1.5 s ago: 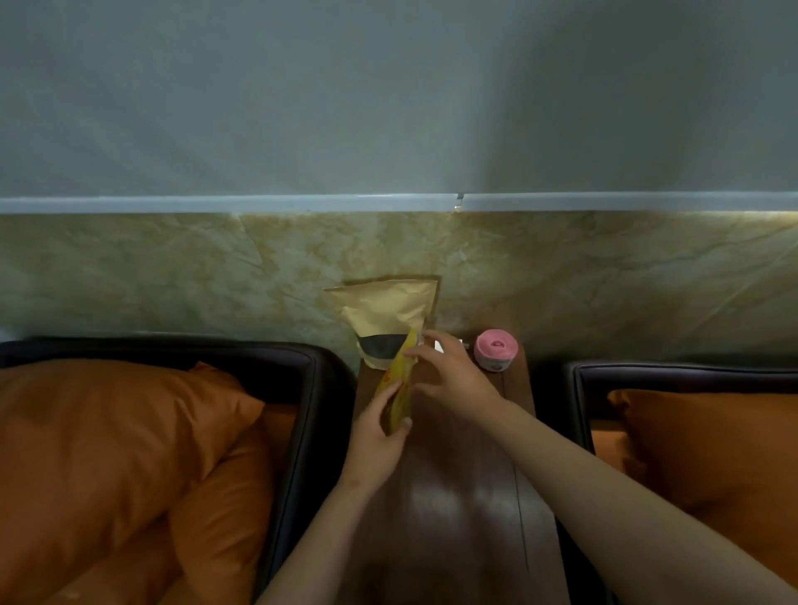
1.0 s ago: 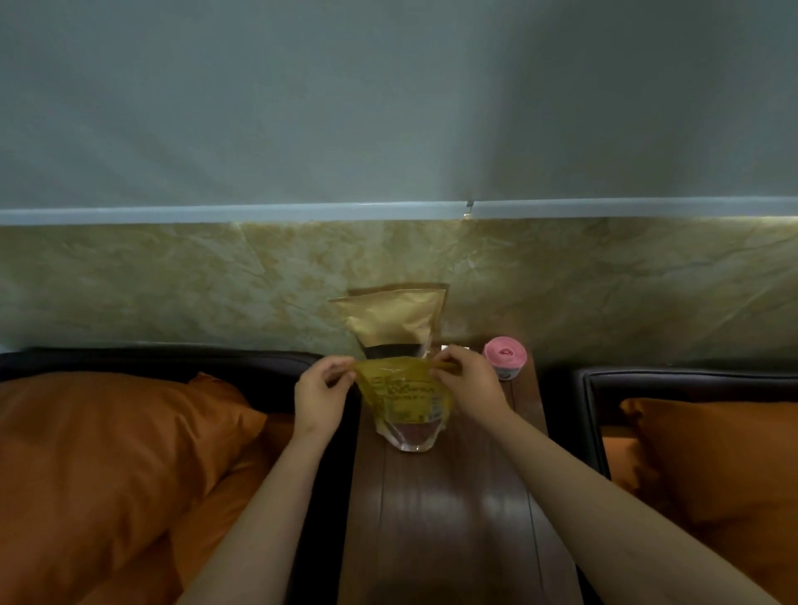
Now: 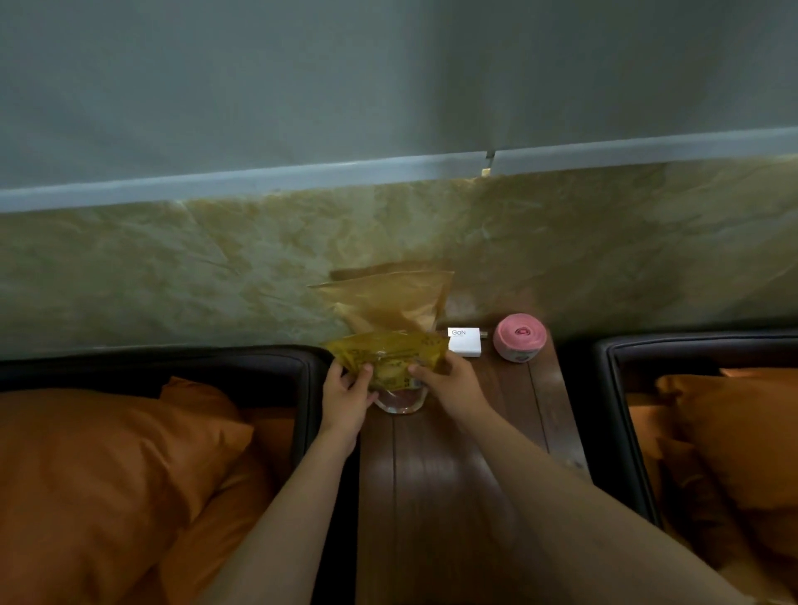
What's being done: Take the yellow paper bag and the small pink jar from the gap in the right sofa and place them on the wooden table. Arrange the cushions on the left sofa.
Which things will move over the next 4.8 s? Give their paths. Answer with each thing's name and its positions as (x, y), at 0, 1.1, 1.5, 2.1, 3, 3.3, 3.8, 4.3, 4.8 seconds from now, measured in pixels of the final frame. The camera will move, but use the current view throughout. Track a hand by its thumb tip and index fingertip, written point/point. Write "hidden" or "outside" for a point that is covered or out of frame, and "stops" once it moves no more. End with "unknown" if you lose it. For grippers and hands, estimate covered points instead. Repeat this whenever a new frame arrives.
left hand: (367, 362)/(358, 347) (395, 369)/(364, 364) (389, 382)/(352, 374) (391, 506)/(343, 449) outside outside outside outside outside
right hand: (410, 371)/(414, 357) (413, 377)/(434, 349) (403, 392)/(455, 354) (427, 512)/(467, 440) outside outside outside outside outside

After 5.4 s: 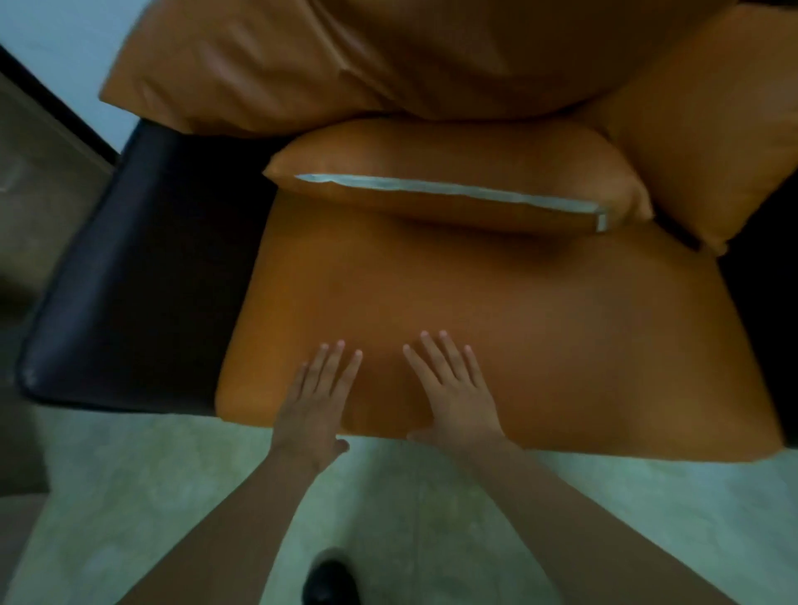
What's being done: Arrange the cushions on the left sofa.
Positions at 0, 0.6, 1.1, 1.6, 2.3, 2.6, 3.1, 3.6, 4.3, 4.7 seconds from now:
left hand: (358, 433)/(350, 342) (312, 417)/(309, 336) (324, 499)/(331, 410) unknown
right hand: (408, 427)/(407, 337) (354, 443)/(361, 350) (372, 484)/(373, 384) unknown

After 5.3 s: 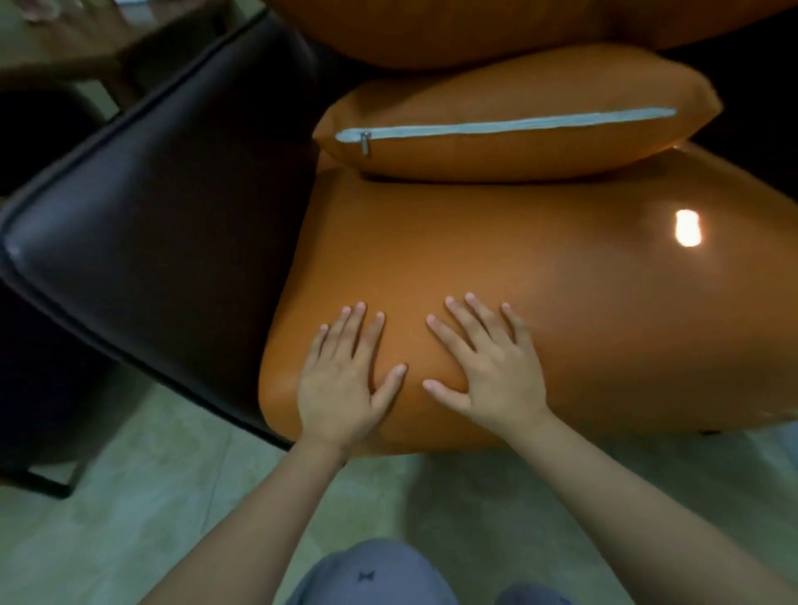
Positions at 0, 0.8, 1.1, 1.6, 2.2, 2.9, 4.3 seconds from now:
left hand: (399, 360)/(377, 317) (408, 360)/(397, 318) (428, 356)/(413, 318) (705, 325)/(666, 276) (687, 330)/(645, 292) (647, 350)/(664, 269) unknown
right hand: (425, 375)/(434, 318) (432, 342)/(438, 308) (443, 346)/(446, 310) (791, 304)/(792, 275) (785, 309)/(779, 271) outside/(769, 281) unknown

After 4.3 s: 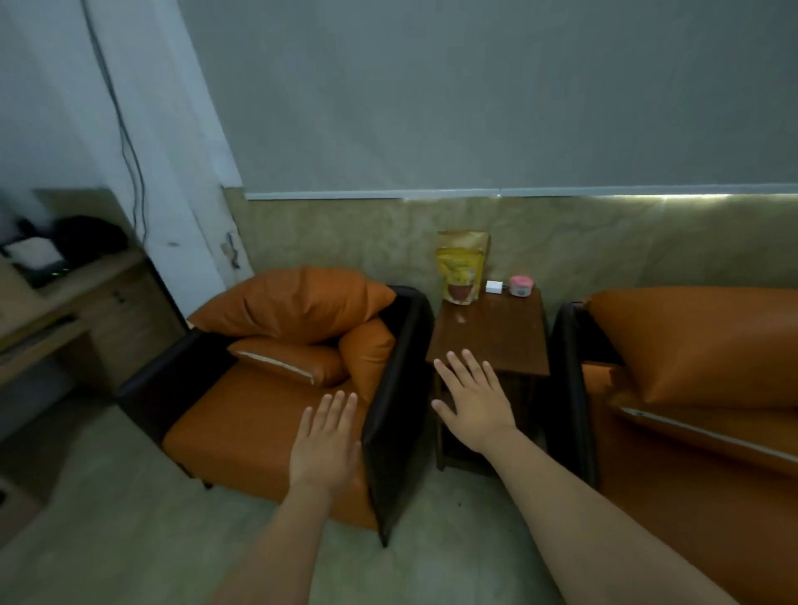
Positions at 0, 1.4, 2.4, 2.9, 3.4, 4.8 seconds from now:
small orange cushion: (367, 354) (367, 354) (371, 358) (370, 371) (373, 373) (407, 420)
left hand: (359, 431)/(349, 386) (363, 340)/(344, 341) (360, 349)/(343, 348) (348, 359)/(334, 361) (351, 372)/(331, 369) (283, 369)/(271, 374)
right hand: (434, 392)/(438, 352) (362, 330)/(391, 319) (360, 354)/(370, 355) (344, 372)/(368, 375) (349, 380)/(363, 382) (291, 362)/(321, 368)

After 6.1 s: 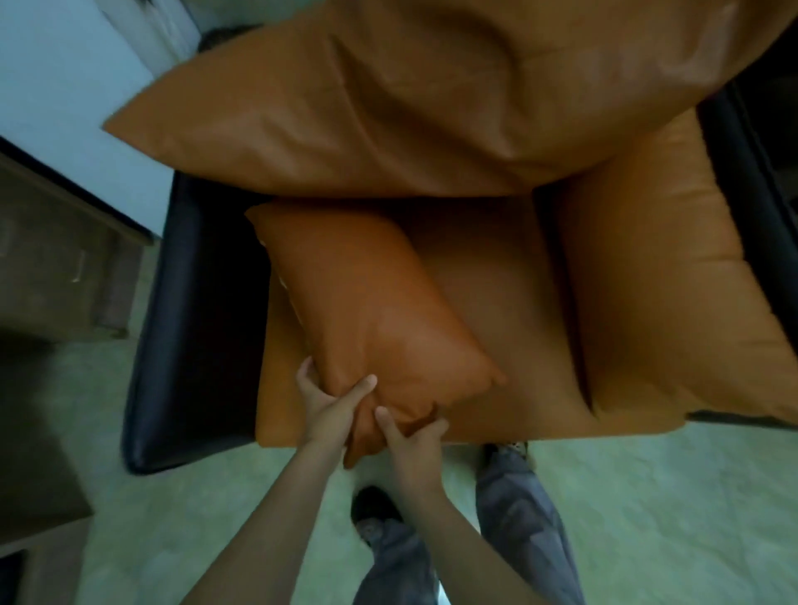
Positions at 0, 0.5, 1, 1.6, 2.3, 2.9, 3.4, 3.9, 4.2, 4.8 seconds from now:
small orange cushion with white zipper: (368, 318) (363, 311) (352, 316) (325, 332) (339, 329) (334, 315) (330, 323) (332, 278) (320, 276) (273, 313)
left hand: (376, 373)/(316, 351) (446, 384)/(365, 325) (428, 392)/(336, 342) (288, 470)/(225, 410) (307, 434)/(226, 397) (253, 473)/(207, 435) (227, 480)/(222, 446) (234, 408)/(211, 394) (254, 419)/(178, 389) (334, 186)/(274, 106)
right hand: (374, 410)/(423, 404) (466, 348)/(485, 356) (422, 332)/(446, 355) (299, 378)/(345, 376) (269, 347)/(328, 337) (228, 371)/(312, 330) (208, 380)/(291, 333) (228, 330)/(297, 288) (239, 362)/(295, 309) (442, 140)/(480, 50)

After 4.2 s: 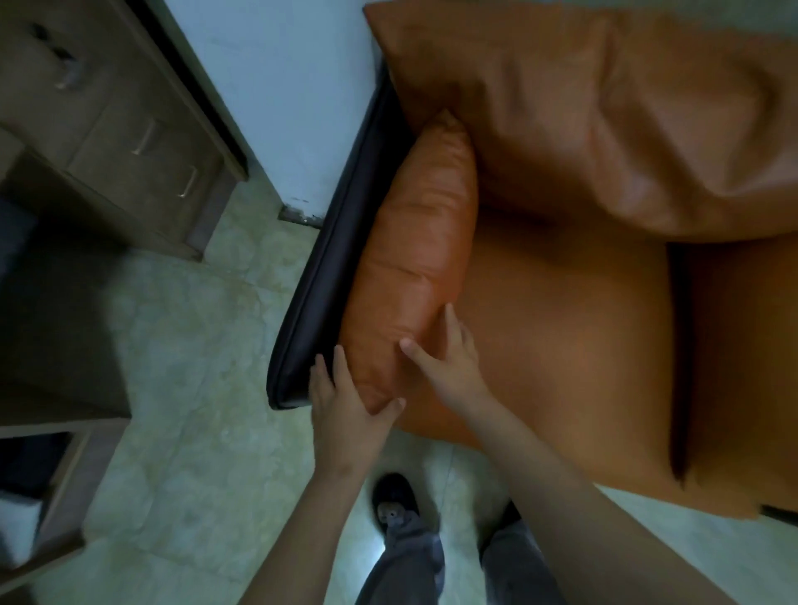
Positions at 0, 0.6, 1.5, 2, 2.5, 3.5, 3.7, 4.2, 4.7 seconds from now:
small orange cushion with white zipper: (409, 262) (354, 278) stops
large orange back cushion: (611, 119) (611, 119) (582, 156) (581, 139) (571, 157) (577, 161) (591, 142) (555, 167) (570, 167)
left hand: (404, 393)/(334, 342) (565, 203)/(544, 112) (478, 94)/(483, 54) outside outside outside/(509, 18) outside outside outside
right hand: (404, 336)/(453, 300) (695, 192)/(762, 118) outside outside outside outside/(796, 82) outside (791, 42)/(786, 63) (773, 43)/(768, 41)

